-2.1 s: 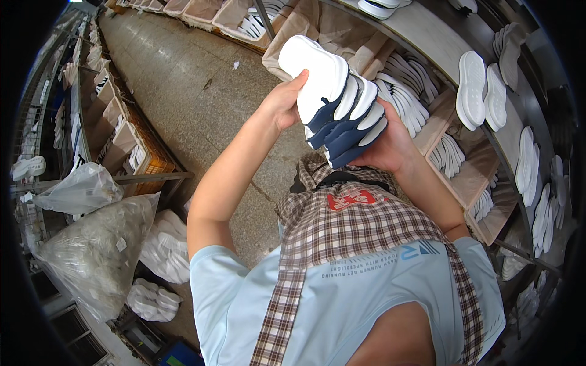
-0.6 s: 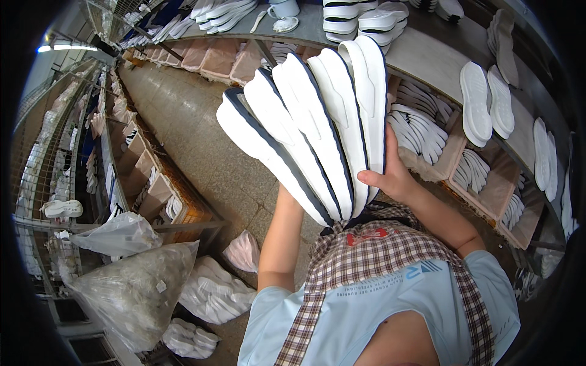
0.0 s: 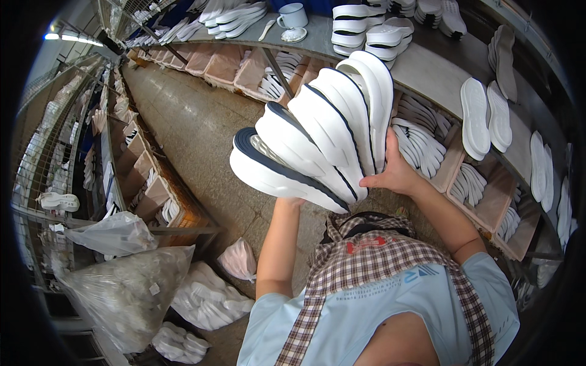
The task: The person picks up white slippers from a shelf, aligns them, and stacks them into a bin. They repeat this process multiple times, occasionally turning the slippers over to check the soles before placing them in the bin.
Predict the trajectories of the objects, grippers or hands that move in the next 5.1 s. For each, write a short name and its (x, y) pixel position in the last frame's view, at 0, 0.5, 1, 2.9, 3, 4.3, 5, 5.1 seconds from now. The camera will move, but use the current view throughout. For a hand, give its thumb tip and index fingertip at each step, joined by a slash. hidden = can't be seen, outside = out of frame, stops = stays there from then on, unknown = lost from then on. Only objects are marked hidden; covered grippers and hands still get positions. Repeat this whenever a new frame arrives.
stack of white and navy slipper soles: (320, 137) (332, 148) (342, 158) (329, 182) (326, 182) (335, 162) (334, 164) (342, 164)
left hand: (297, 150)/(309, 132) (309, 161)/(313, 140) (333, 177)/(325, 151) (307, 179)/(323, 170) (306, 180)/(322, 170) (251, 194)/(262, 164) (262, 184)/(285, 152) (259, 188)/(284, 153)
right hand: (360, 184)/(381, 120) (364, 179)/(381, 113) (365, 170)/(364, 130) (371, 196)/(358, 155) (369, 196)/(356, 155) (358, 154)/(339, 155) (365, 160)/(344, 160) (370, 159)/(349, 161)

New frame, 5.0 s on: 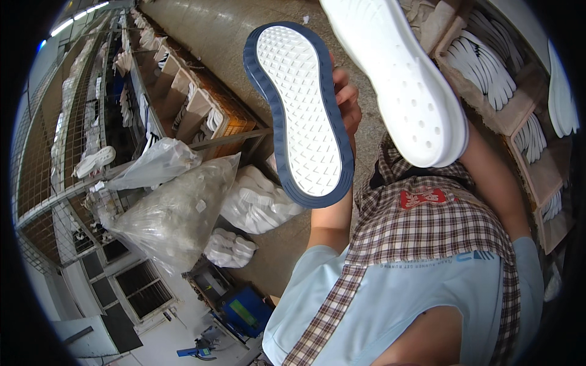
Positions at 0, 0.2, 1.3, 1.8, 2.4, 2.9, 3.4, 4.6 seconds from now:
stack of white and navy slipper soles: (398, 78) (410, 79) (407, 83) (398, 92) (454, 138) (498, 181) (537, 144) (531, 75)
left hand: (299, 100)/(329, 57) (294, 106)/(327, 58) (296, 90)/(326, 55) (387, 72)/(383, 49) (485, 113)/(478, 116) (532, 185)/(531, 166) (562, 167)/(568, 151) (544, 103)/(552, 92)
right hand: (438, 79)/(410, 73) (445, 79)/(417, 75) (443, 87)/(407, 88) (438, 92)/(432, 69) (482, 155)/(484, 138) unknown

